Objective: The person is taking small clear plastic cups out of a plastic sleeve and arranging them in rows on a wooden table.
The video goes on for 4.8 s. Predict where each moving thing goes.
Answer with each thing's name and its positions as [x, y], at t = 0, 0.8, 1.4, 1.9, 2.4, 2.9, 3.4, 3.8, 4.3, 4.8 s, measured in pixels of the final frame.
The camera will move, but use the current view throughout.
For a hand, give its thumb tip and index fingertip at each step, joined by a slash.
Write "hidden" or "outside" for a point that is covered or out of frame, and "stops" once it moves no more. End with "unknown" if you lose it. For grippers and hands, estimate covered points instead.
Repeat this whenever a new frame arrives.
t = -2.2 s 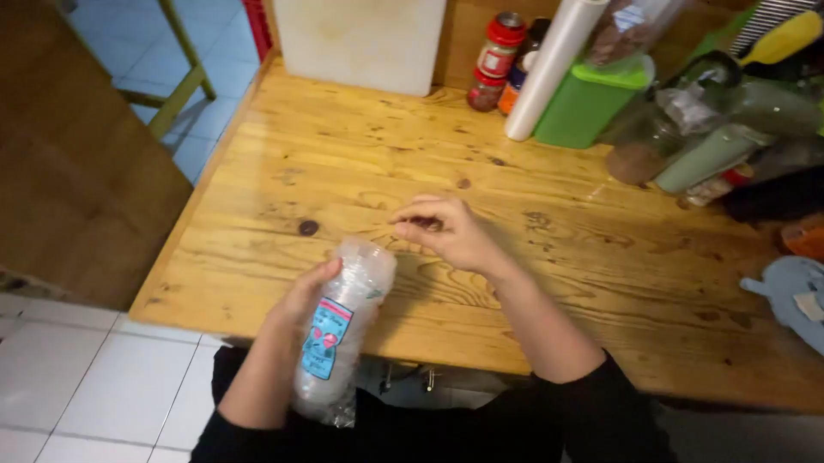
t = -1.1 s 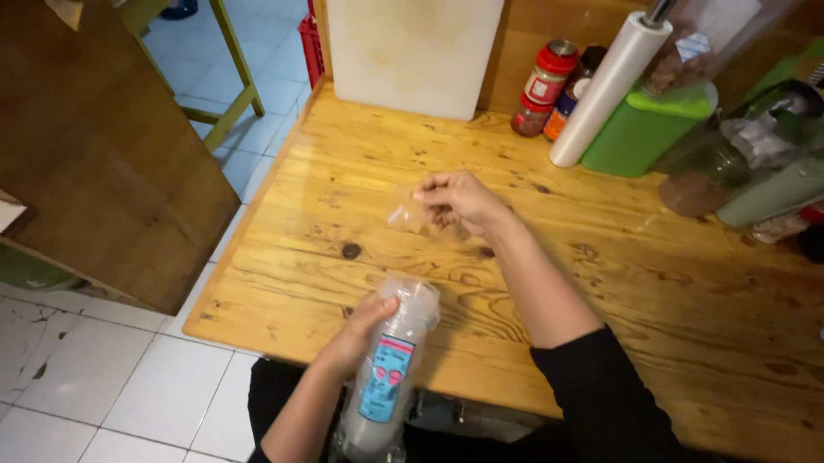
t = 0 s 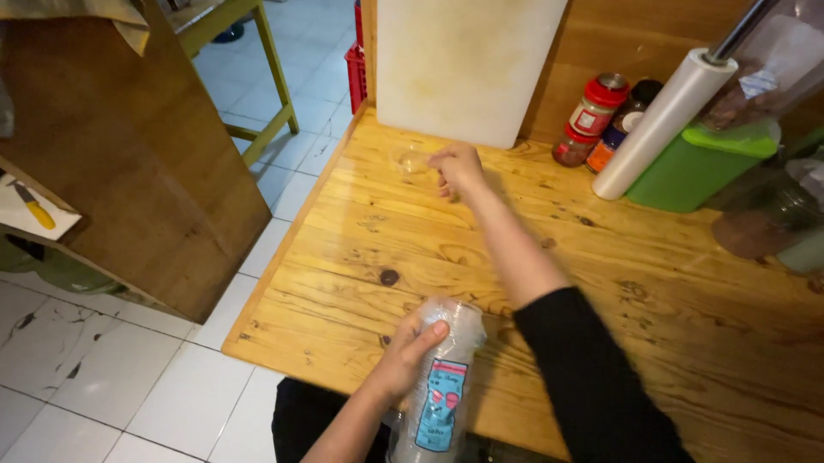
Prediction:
plastic sleeve of cups with blue label: [438, 388] [443, 404] [440, 400] [441, 400] [445, 395] [451, 397] [455, 392] [451, 393] [453, 389] [451, 373]
small clear plastic cup: hidden hidden [471, 260] [469, 246] [454, 267] [463, 179] [454, 167] stops
small clear plastic cup: hidden hidden [455, 277] [453, 300] stops
left hand: [447, 324]/[462, 311] [455, 334]/[465, 324] [452, 334]/[464, 317] [455, 334]/[467, 322] [449, 322]/[443, 307] [463, 327]/[466, 319] [463, 326]/[467, 314] [459, 325]/[463, 316] [463, 328]/[461, 323] [457, 323]/[460, 323]
right hand: [427, 161]/[431, 161] [449, 312]/[441, 299] [463, 253]/[457, 250] [468, 232]/[464, 230] [444, 252]/[443, 250] [473, 172]/[475, 174] [460, 163]/[458, 164] [474, 151]/[486, 150] [401, 185]/[426, 125] [383, 164]/[387, 128]

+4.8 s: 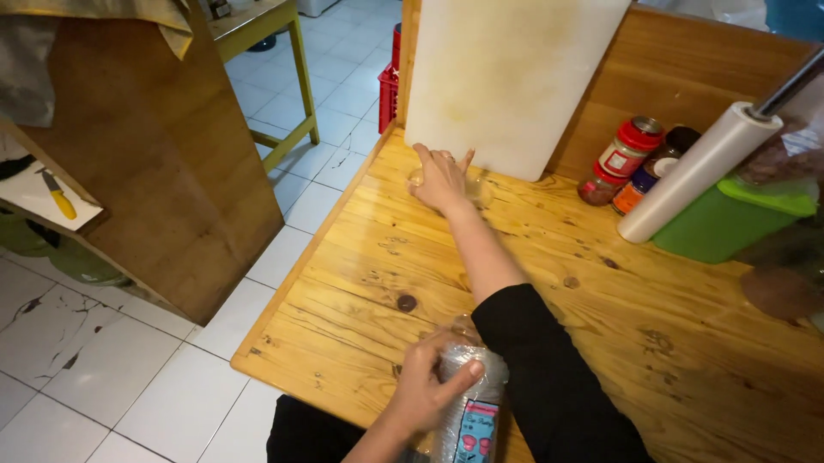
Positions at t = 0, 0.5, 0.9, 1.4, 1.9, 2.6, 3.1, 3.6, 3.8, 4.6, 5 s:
plastic sleeve of cups with blue label: [469, 412] [467, 420] [466, 424] [463, 425] [453, 439] [455, 435] [459, 423] [467, 415] [465, 416] [505, 415] [543, 384]
small clear plastic cup: [479, 192] [475, 196] [463, 190] stops
small clear plastic cup: [466, 328] [466, 328] [466, 328] [466, 328] [468, 320] [494, 203] [499, 205] [495, 200] stops
left hand: [480, 360]/[480, 358] [481, 362]/[483, 351] [484, 362]/[485, 348] [478, 365]/[481, 350] [455, 360]/[466, 344] [463, 359]/[469, 356] [466, 358]/[471, 352] [471, 357]/[477, 350] [470, 359]/[477, 350] [534, 362]/[534, 291] [571, 334]/[592, 268]
right hand: [407, 184]/[415, 149] [463, 202]/[470, 144] [448, 206]/[454, 162] [441, 208]/[480, 141] [484, 358]/[443, 301] [485, 211]/[499, 193] [492, 210]/[504, 203] [480, 210]/[497, 205] [477, 216]/[510, 190] [533, 344]/[515, 305] [570, 313]/[576, 298]

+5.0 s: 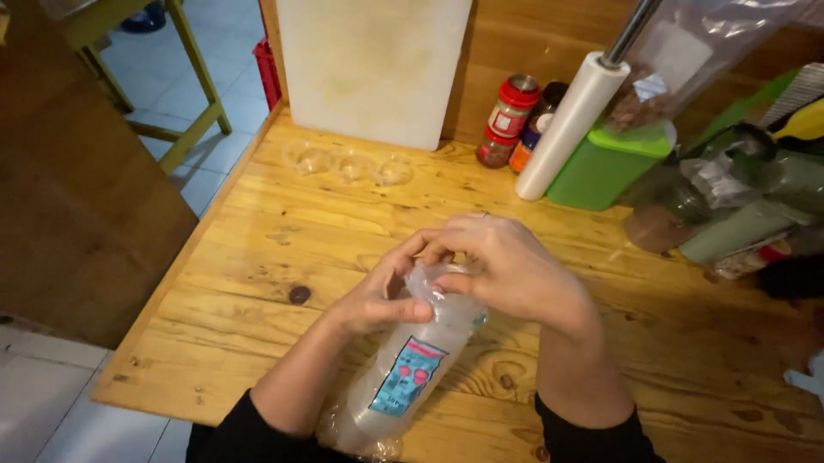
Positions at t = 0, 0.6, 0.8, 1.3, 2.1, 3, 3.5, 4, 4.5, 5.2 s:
plastic sleeve of cups with blue label: [409, 363] [334, 392] [308, 407] [303, 405] [309, 389] [304, 412] [303, 412] [303, 407] stops
small clear plastic cup: hidden hidden hidden [448, 198] [428, 178] stops
left hand: [429, 308]/[456, 236] [369, 315]/[395, 303] [344, 328]/[373, 310] [346, 309]/[369, 317] [341, 303]/[369, 307] [347, 304]/[370, 296] [352, 324]/[371, 314] [343, 331]/[367, 318] [346, 334]/[365, 319] [346, 324]/[365, 315]
right hand: [431, 286]/[433, 269] [385, 304]/[392, 294] [360, 316]/[359, 304] [458, 198]/[462, 186] [434, 180]/[441, 171] [345, 318]/[338, 302] [354, 312]/[352, 287] [474, 195]/[478, 183] [463, 196]/[478, 177] [394, 251]/[389, 237]

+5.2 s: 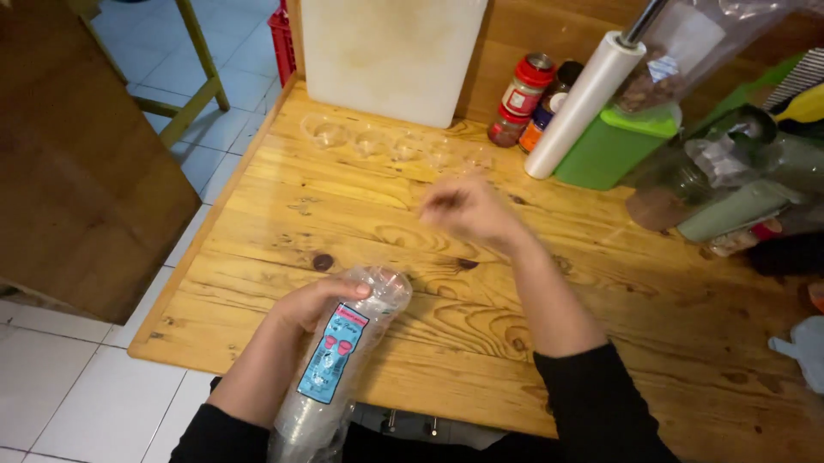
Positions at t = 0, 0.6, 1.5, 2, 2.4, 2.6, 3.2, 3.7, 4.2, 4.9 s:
plastic sleeve of cups with blue label: [337, 363] [341, 354] [342, 352] [343, 354] [339, 351] [343, 348] [342, 347] [342, 352] [334, 380] [356, 411]
small clear plastic cup: hidden [517, 156] [509, 174] stops
left hand: [379, 290]/[393, 284] [370, 293]/[399, 283] [370, 289]/[399, 283] [371, 289]/[399, 282] [368, 290]/[398, 281] [370, 298]/[400, 288] [370, 295]/[400, 288] [373, 292]/[399, 280] [370, 316]/[402, 269] [399, 370]/[416, 302]
right hand: [421, 223]/[418, 209] [528, 157]/[531, 148] [520, 172]/[528, 168] [479, 183]/[478, 177] [381, 196]/[358, 173] [371, 186]/[350, 160] [349, 186]/[320, 162] [371, 210]/[350, 194] [393, 313]/[378, 277] [401, 310]/[399, 290]

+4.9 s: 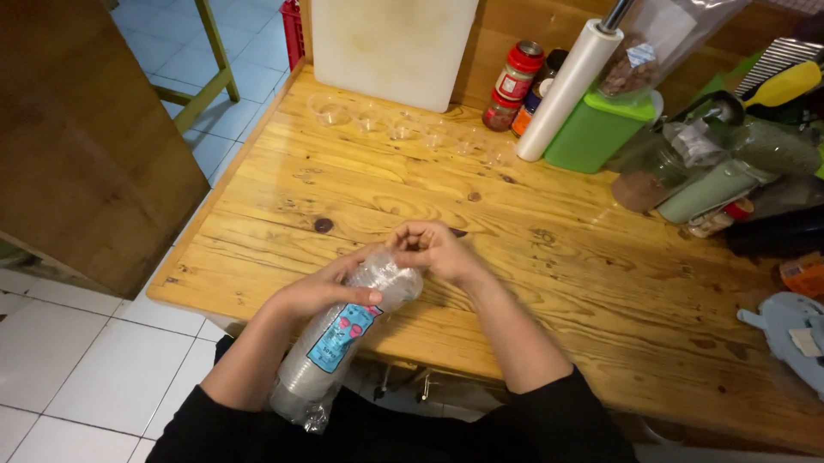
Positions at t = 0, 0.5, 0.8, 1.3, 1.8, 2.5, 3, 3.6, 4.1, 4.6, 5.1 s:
plastic sleeve of cups with blue label: [342, 337] [308, 354] [300, 349] [296, 341] [302, 348] [297, 348] [302, 350] [302, 341] [299, 350] stops
small clear plastic cup: hidden [378, 211] [324, 160] [316, 140] stops
small clear plastic cup: hidden hidden hidden hidden hidden [352, 249] [366, 166] [359, 148] stops
left hand: [382, 301]/[401, 250] [324, 322]/[344, 277] [317, 317]/[338, 274] [316, 314]/[341, 271] [325, 305]/[330, 242] [321, 325]/[352, 272] [326, 320]/[348, 277] [321, 312]/[348, 278] [325, 316]/[346, 253] [331, 317]/[343, 253] [332, 319]/[353, 263]
right hand: [388, 262]/[387, 244] [384, 205]/[387, 204] [335, 156]/[335, 155] [321, 136]/[325, 134] [332, 278]/[323, 269] [343, 252]/[335, 237] [373, 160]/[376, 155] [367, 152]/[374, 143] [328, 281]/[312, 263] [314, 300]/[306, 285] [328, 280]/[327, 273]

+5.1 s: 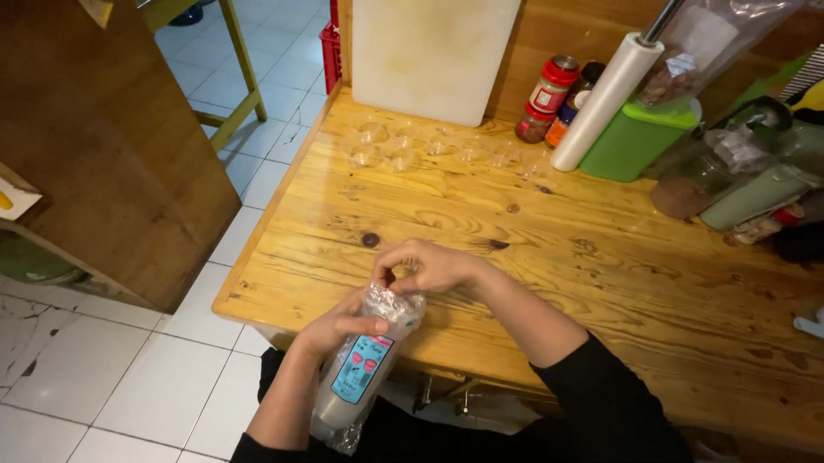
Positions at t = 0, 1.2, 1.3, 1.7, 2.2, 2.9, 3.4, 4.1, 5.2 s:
left hand: [389, 332]/[403, 277] [387, 338]/[411, 301] [380, 332]/[407, 303] [384, 332]/[405, 294] [387, 337]/[402, 277] [388, 335]/[416, 278] [388, 332]/[415, 277] [387, 329]/[405, 268] [386, 332]/[405, 280]
right hand: [386, 295]/[385, 288] [450, 175]/[454, 167] [448, 174]/[451, 168] [456, 175]/[458, 171] [378, 301]/[363, 296] [498, 182]/[500, 174] [487, 182]/[492, 173] [395, 300]/[380, 293] [392, 305]/[381, 298]

